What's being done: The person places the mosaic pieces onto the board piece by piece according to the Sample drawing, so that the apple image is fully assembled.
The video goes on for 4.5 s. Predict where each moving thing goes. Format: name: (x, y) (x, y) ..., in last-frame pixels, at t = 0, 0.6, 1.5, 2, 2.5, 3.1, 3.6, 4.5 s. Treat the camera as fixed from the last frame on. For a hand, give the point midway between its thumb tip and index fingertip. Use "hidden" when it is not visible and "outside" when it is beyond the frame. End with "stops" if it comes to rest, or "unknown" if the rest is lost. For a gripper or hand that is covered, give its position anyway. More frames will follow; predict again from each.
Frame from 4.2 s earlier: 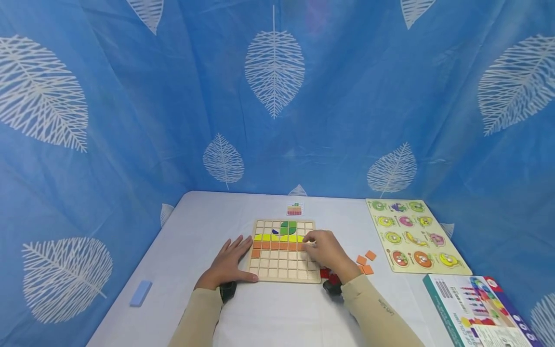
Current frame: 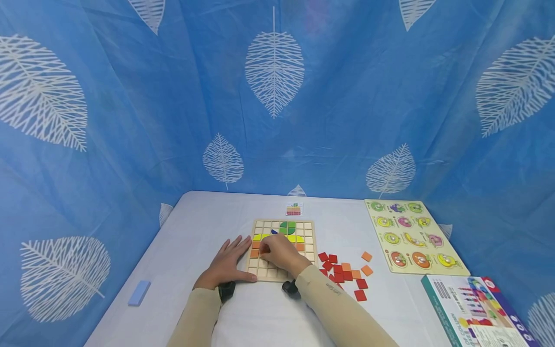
orange square tile: (367, 256) (367, 256) (364, 256) (365, 256) (362, 255) (340, 252) (300, 248) (273, 253)
right hand: (262, 257) (287, 247) (362, 260) (364, 260) (361, 260) (336, 253) (298, 252) (270, 257)

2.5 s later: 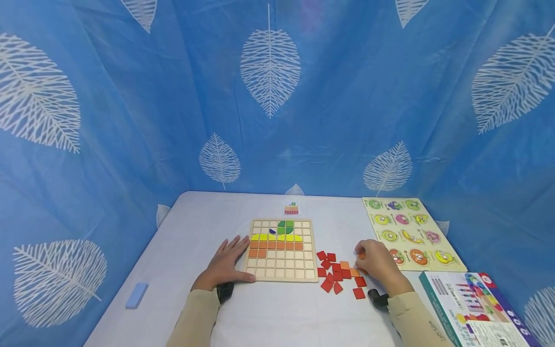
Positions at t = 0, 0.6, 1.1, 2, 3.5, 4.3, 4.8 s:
orange square tile: (360, 254) (338, 251) (298, 247) (271, 252) stops
orange square tile: (365, 269) (365, 269) (365, 269) (365, 269) hidden (363, 270) (350, 264)
right hand: (359, 259) (334, 252) (296, 251) (268, 257) (352, 267) (364, 273) (351, 265)

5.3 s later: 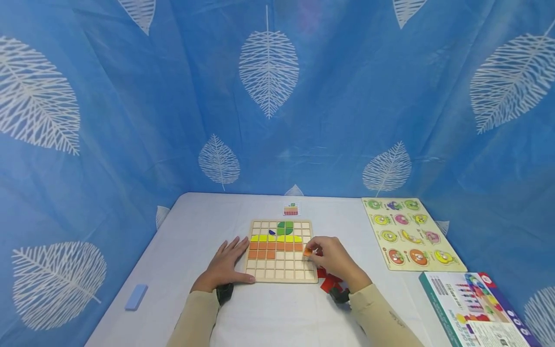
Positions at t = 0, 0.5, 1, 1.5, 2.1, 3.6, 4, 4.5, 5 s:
orange square tile: (308, 254) (282, 254) stops
orange square tile: (354, 273) (354, 273) (354, 273) (354, 273) (353, 272) (293, 256) stops
right hand: (308, 255) (283, 257) (279, 259) (301, 255) (357, 273) (294, 258) (290, 259) (309, 255) (344, 271)

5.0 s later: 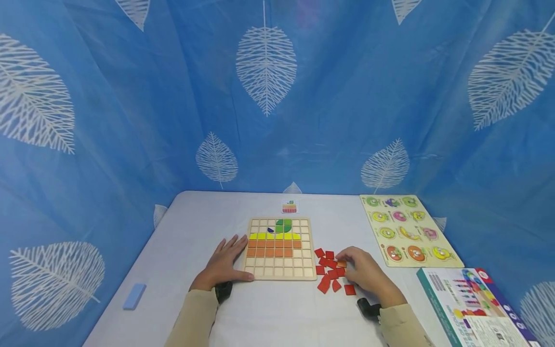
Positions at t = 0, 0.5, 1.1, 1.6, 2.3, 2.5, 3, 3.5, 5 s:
orange square tile: (342, 263) (342, 262) (301, 253) stops
red square tile: (319, 253) (319, 253) hidden hidden (318, 252) (318, 251) (317, 247) (276, 253) (250, 261)
right hand: (342, 268) (342, 263) (300, 255) (302, 255) (319, 256) (319, 253) (315, 249) (276, 258) (337, 260)

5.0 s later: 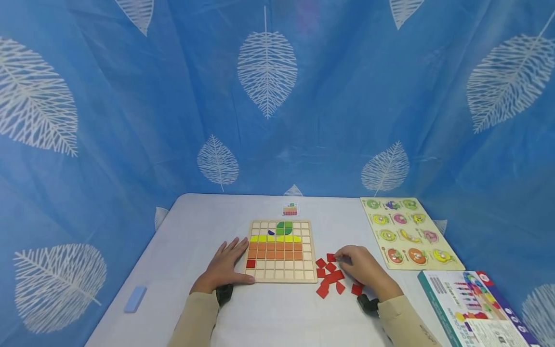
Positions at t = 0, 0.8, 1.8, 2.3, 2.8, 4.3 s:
red square tile: (331, 257) (328, 256) (260, 263) stops
red square tile: (330, 267) (330, 267) (330, 267) (330, 267) hidden (277, 263)
right hand: (338, 262) (326, 261) (259, 267) (262, 267) (316, 263) (280, 266)

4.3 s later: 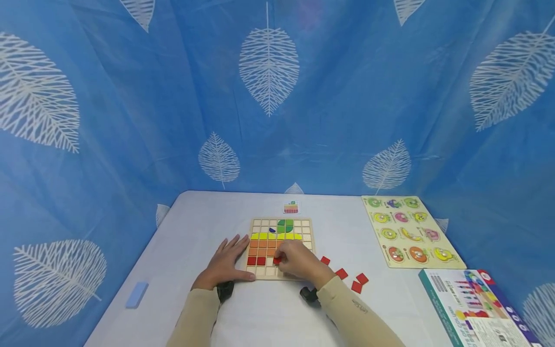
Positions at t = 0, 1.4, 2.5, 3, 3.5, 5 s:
red square tile: (325, 261) (325, 260) (281, 261) stops
red square tile: (321, 271) (321, 271) hidden hidden (322, 271) (290, 261)
right hand: (280, 263) (327, 266) (283, 264) (288, 261) (326, 274) (291, 265)

